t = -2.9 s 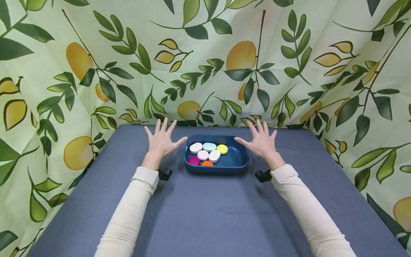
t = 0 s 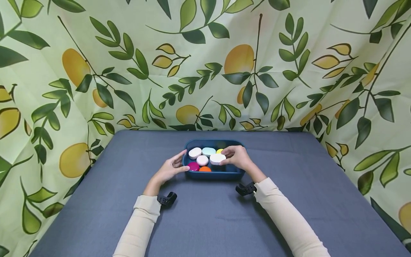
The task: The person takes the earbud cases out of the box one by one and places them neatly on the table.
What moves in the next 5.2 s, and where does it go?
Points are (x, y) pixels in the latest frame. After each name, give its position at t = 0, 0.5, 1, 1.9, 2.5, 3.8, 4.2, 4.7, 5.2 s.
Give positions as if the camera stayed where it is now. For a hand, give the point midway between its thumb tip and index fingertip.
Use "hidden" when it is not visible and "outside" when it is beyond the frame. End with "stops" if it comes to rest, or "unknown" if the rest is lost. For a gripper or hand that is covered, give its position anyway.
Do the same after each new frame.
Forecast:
white oval earbud case: (218, 158) (214, 164) (203, 188) (197, 196) stops
right hand: (223, 159) (219, 166) (208, 190) (201, 198) (209, 186) (221, 151) (222, 153) (221, 156) (221, 159)

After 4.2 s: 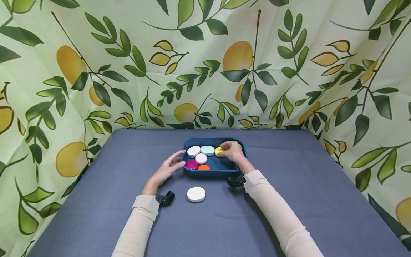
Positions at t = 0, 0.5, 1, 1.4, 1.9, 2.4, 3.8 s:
yellow round earbud case: (220, 152) (218, 157) (218, 157) (218, 155) (219, 155) (219, 158) (215, 194)
right hand: (221, 151) (220, 154) (220, 158) (220, 155) (221, 155) (220, 160) (218, 196)

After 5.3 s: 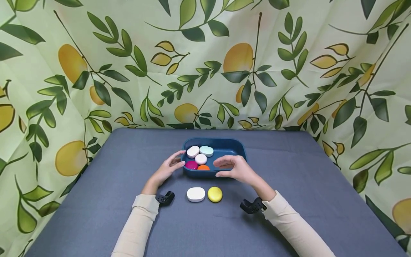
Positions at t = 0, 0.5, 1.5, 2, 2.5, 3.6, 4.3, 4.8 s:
orange round earbud case: (203, 168) (203, 168) (203, 168) (204, 168) (208, 162) (231, 181) (231, 192) (231, 193)
right hand: (217, 171) (209, 165) (207, 169) (207, 168) (210, 163) (234, 182) (234, 194) (235, 196)

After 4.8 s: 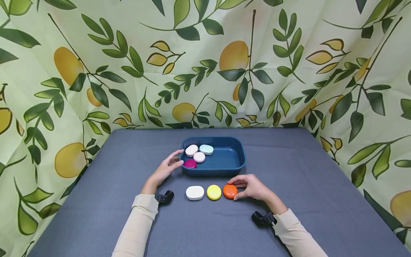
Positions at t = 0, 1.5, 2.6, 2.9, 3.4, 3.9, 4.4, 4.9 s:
right hand: (233, 193) (217, 155) (210, 148) (210, 150) (210, 149) (210, 147) (210, 147) (210, 156)

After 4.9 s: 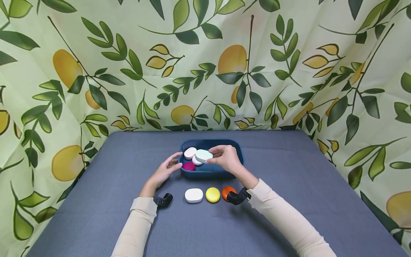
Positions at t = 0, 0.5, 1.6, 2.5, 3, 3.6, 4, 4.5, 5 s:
mint oval earbud case: (204, 156) (201, 175) (196, 211) stops
right hand: (209, 158) (207, 178) (201, 214) (200, 214) (200, 202) (198, 172) (199, 159) stops

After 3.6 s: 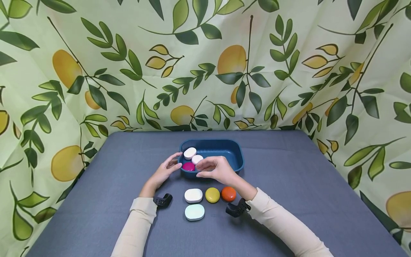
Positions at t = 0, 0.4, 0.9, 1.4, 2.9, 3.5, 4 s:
pale pink round earbud case: (197, 159) (197, 159) (197, 159) (197, 160) (198, 158) (201, 160) (208, 170)
right hand: (198, 172) (199, 159) (198, 155) (197, 158) (199, 157) (203, 160) (210, 173)

